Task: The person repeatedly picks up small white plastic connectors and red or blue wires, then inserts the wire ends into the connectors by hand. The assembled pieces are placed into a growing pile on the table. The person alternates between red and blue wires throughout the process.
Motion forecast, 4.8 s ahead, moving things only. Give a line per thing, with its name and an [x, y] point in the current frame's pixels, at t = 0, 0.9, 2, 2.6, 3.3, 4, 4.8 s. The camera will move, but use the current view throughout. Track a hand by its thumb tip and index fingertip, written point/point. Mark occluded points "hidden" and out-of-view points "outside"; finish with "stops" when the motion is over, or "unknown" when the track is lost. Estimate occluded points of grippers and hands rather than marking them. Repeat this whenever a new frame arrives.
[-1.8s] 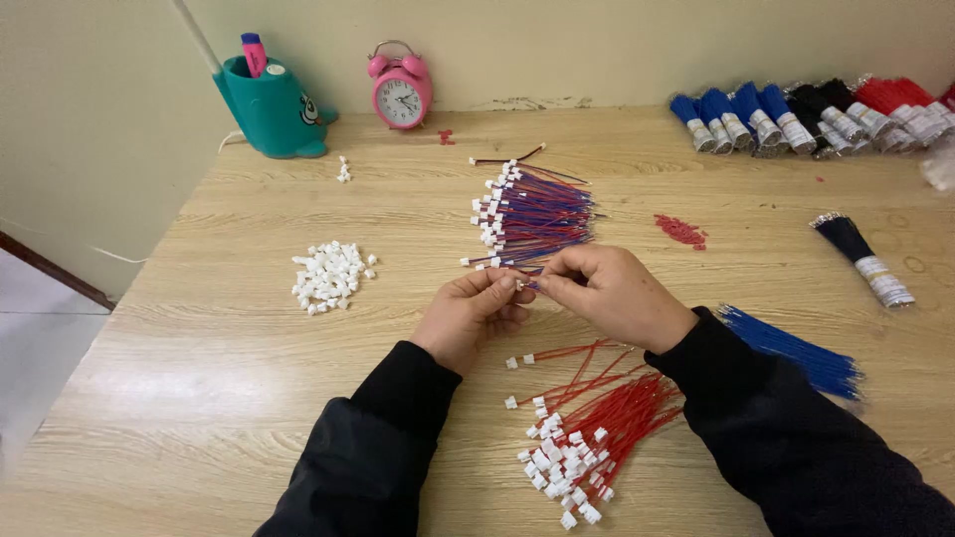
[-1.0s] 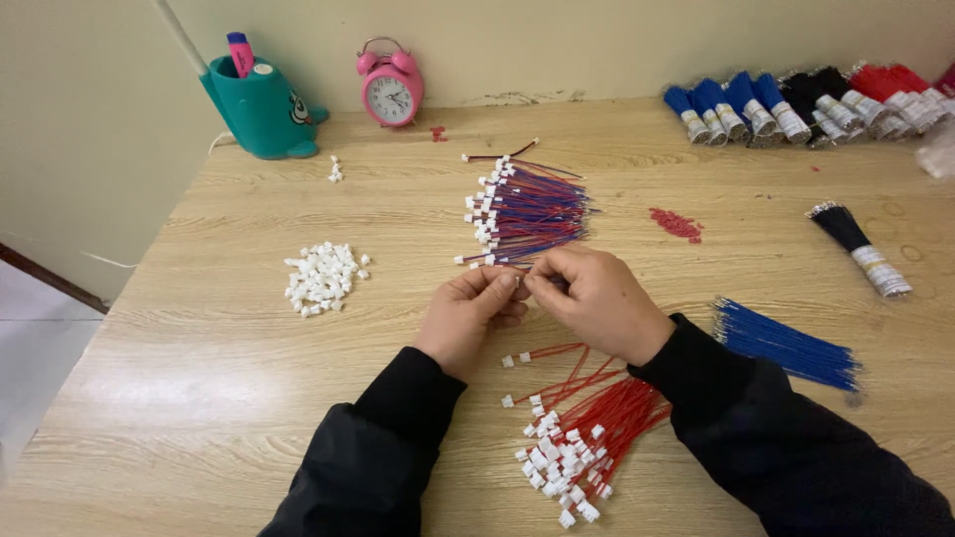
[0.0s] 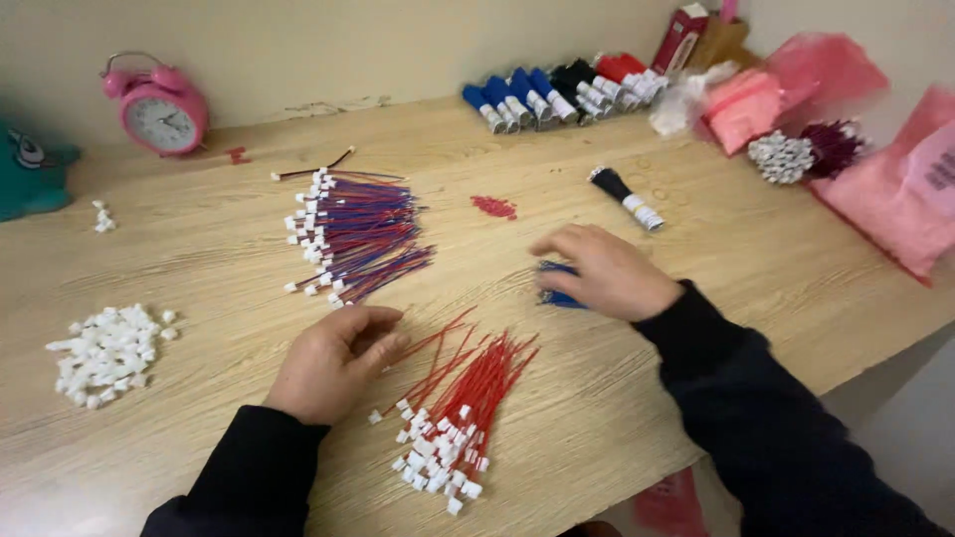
small bunch of blue wires: [560, 274] [626, 237] [578, 205] [331, 276] [347, 268] [349, 263] [353, 256]
red wire with white connector: [409, 352] [409, 352] [409, 352] [409, 352] [357, 293] [364, 288] [365, 285]
left hand: [407, 343]/[402, 319] [611, 399]/[585, 301] [356, 369]/[358, 340] [395, 387]/[382, 342] [350, 297]/[347, 280] [354, 285]/[353, 283] [348, 284]/[354, 285]
right hand: [540, 278]/[533, 254] [583, 257]/[600, 266] [556, 194]/[535, 194] [356, 273]/[356, 282] [367, 276]/[370, 284] [370, 279]/[365, 274] [367, 272]/[368, 274]

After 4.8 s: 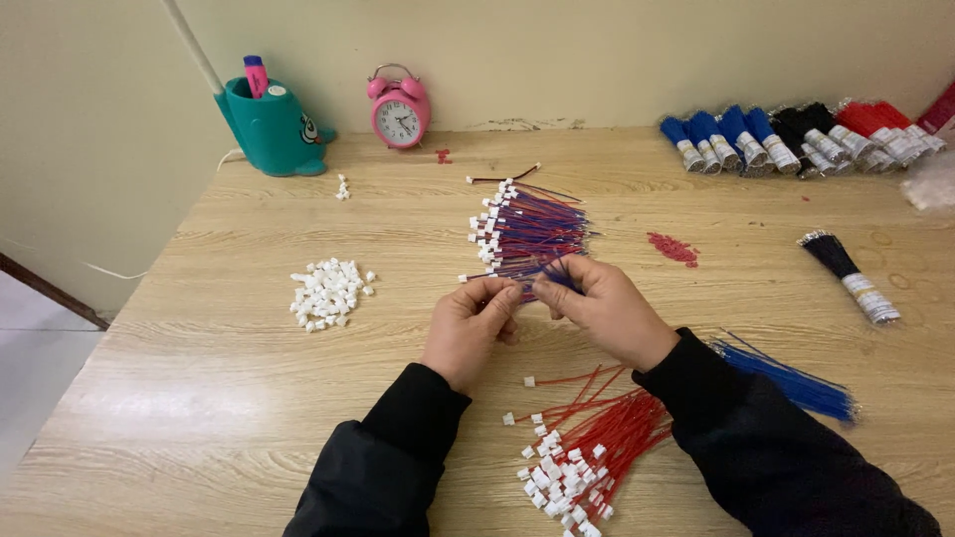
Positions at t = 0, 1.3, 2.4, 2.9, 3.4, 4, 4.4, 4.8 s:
small bunch of blue wires: [558, 274] [552, 281] [553, 291] [552, 290] [550, 293] [559, 276] [592, 232] [578, 273]
red wire with white connector: [576, 376] [576, 376] [576, 376] [576, 376] [576, 376] [576, 376] [576, 376] [571, 355]
left hand: [515, 290]/[518, 292] [513, 303]/[512, 280] [510, 297]/[510, 275] [511, 298]/[509, 278] [511, 299]/[508, 281] [505, 290]/[501, 275] [534, 381]/[534, 345] [522, 348]/[527, 336]
right hand: [538, 284]/[537, 286] [542, 284]/[543, 278] [539, 299]/[538, 296] [537, 300]/[549, 301] [534, 304]/[540, 302] [545, 270]/[543, 283] [587, 237]/[572, 250] [564, 265]/[551, 266]

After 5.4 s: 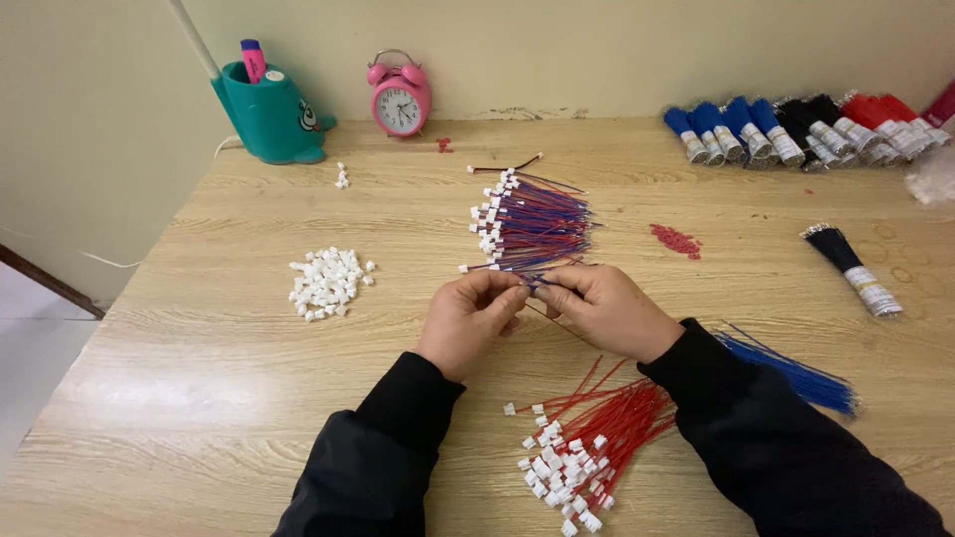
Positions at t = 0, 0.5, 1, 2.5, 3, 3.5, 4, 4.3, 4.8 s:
small bunch of blue wires: [548, 283] [566, 272] [566, 274] [559, 282] [611, 219] [572, 266] [566, 256] [548, 273] [559, 266]
red wire with white connector: [557, 321] [537, 294] [533, 291] [539, 294] [559, 303] [559, 303] [559, 303] hidden hidden
red wire with white connector: [555, 401] [555, 401] [555, 401] [555, 401] [555, 401] [562, 374] [583, 333] [543, 297] [543, 287]
left hand: [524, 293]/[522, 285] [514, 284]/[522, 277] [513, 286]/[521, 278] [524, 291]/[527, 282] [517, 348]/[519, 296] [513, 370]/[517, 357] [535, 297]/[539, 286] [527, 281]/[524, 271] [525, 285]/[526, 277]
right hand: [539, 285]/[531, 301] [543, 285]/[541, 283] [545, 290]/[542, 284] [542, 296]/[540, 288] [596, 223]/[582, 219] [557, 254]/[542, 259] [564, 258]/[550, 260] [547, 277]/[539, 282] [545, 276]/[541, 279]

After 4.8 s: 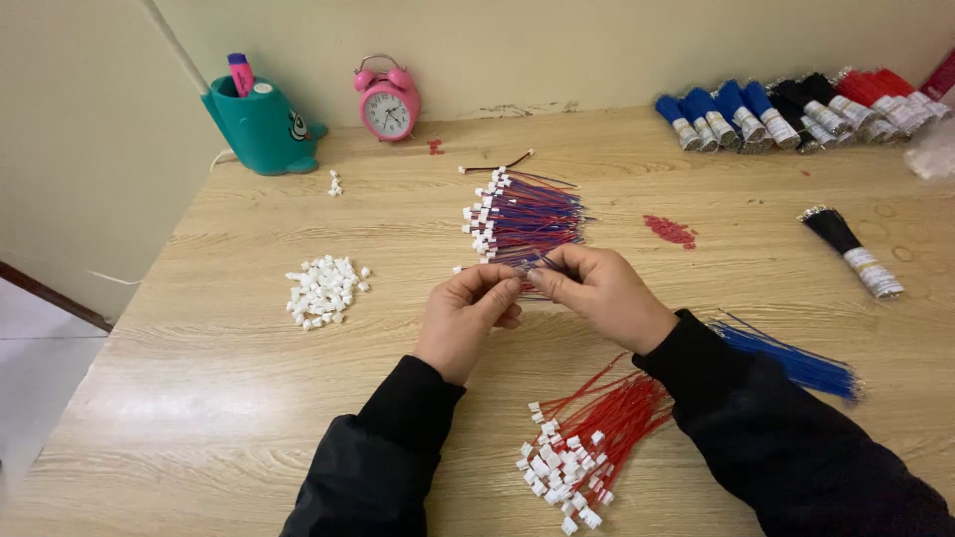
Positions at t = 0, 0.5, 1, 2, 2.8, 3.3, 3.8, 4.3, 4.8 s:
small bunch of blue wires: [548, 264] [555, 267] [559, 269] [551, 280] [563, 233] [531, 277] [536, 278] [535, 286] [558, 275]
red wire with white connector: [580, 389] [580, 389] [580, 389] [580, 389] [580, 389] [577, 335] [535, 301] [529, 302] [527, 296]
red wire with white connector: hidden hidden hidden hidden hidden [539, 376] [520, 358] stops
left hand: [515, 284]/[517, 276] [512, 278]/[516, 276] [506, 283]/[512, 271] [515, 288]/[517, 272] [533, 415]/[543, 384] [525, 329]/[532, 309] [514, 301]/[518, 286] [512, 293]/[513, 287] [508, 289]/[515, 281]
right hand: [533, 274]/[531, 278] [530, 282]/[528, 275] [539, 276]/[537, 280] [534, 286]/[534, 288] [558, 238]/[555, 257] [531, 276]/[528, 284] [536, 282]/[534, 294] [533, 292]/[530, 299] [539, 285]/[533, 280]

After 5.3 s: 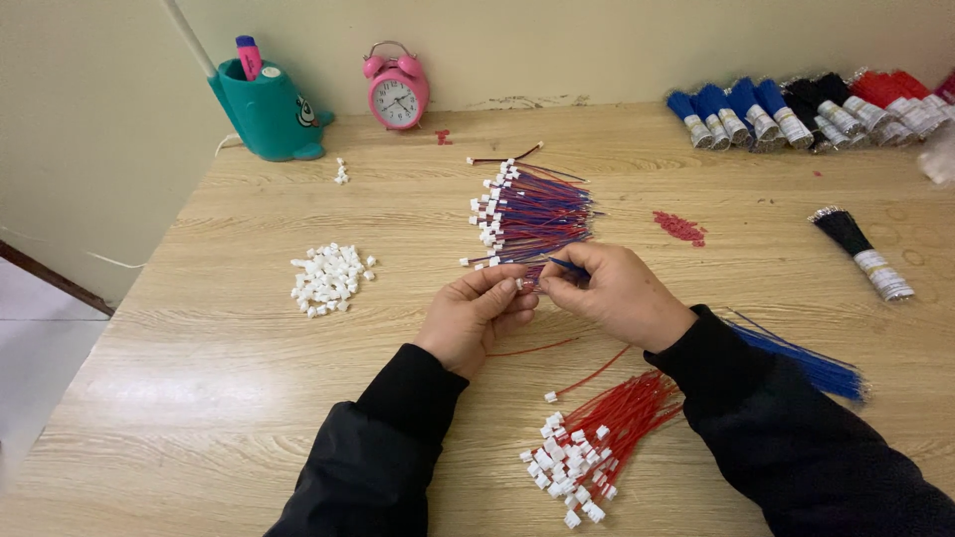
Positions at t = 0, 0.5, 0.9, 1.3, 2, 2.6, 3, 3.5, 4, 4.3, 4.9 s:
small bunch of blue wires: [569, 268] [561, 274] [561, 271] [572, 234] [549, 267] [546, 273] [569, 267] [569, 271] [594, 240] [577, 271] [572, 272]
red wire with white connector: [534, 288] [539, 289] [542, 287] [556, 299] [556, 299] [556, 299] [556, 299] [556, 299] [556, 299] hidden hidden
red wire with white connector: [530, 349] [530, 349] [530, 349] [530, 349] [560, 303] [539, 292] [541, 285] [538, 285] [565, 287] [544, 289] [542, 286]
left hand: [513, 284]/[522, 271] [522, 286]/[528, 271] [522, 281]/[528, 268] [475, 357]/[476, 324] [521, 279]/[524, 266] [525, 282]/[525, 276] [513, 274]/[524, 265] [517, 277]/[522, 267] [517, 283]/[525, 270] stops
right hand: [547, 287]/[542, 279] [541, 288]/[545, 285] [540, 275]/[538, 276] [570, 237]/[560, 247] [545, 277]/[540, 276] [542, 279]/[534, 274] [548, 278]/[545, 273] [543, 286]/[542, 281] [569, 248]/[568, 252] [554, 289]/[555, 284] [552, 289]/[558, 287]

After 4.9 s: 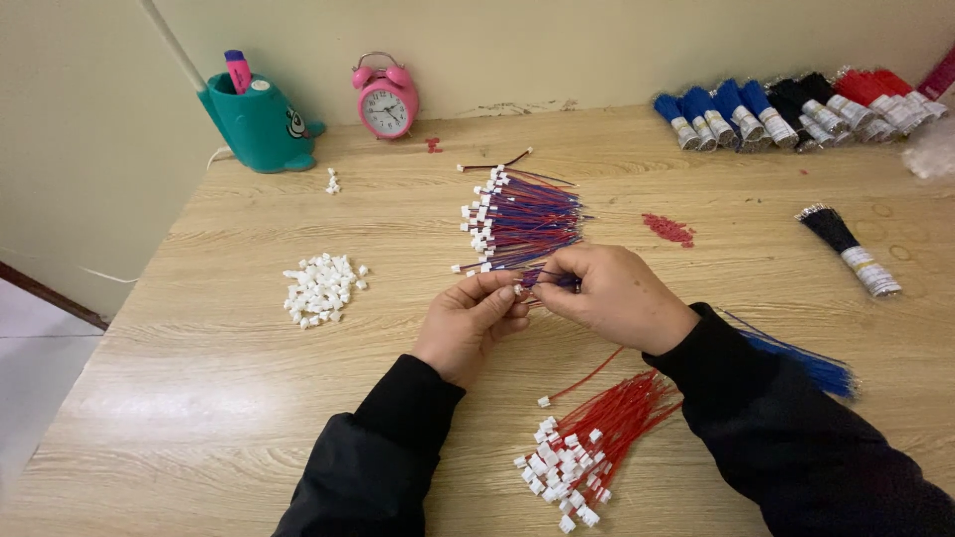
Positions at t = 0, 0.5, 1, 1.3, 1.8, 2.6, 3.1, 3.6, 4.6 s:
small bunch of blue wires: [560, 276] [548, 281] [567, 248] [564, 252] [556, 269] [551, 273] stops
red wire with white connector: [588, 376] [588, 376] [588, 376] [569, 376] [531, 299] [523, 294] [525, 297] stops
left hand: [511, 292]/[516, 280] [513, 292]/[518, 279] [561, 409]/[556, 367] [544, 370]/[541, 359] [505, 290]/[511, 283] stops
right hand: [540, 293]/[547, 291] [533, 291]/[537, 290] [551, 250]/[543, 242] [546, 260]/[545, 260] [536, 282]/[532, 282] [534, 284]/[542, 291] [532, 285]/[547, 292] [534, 293]/[538, 292] [534, 295]/[540, 298]

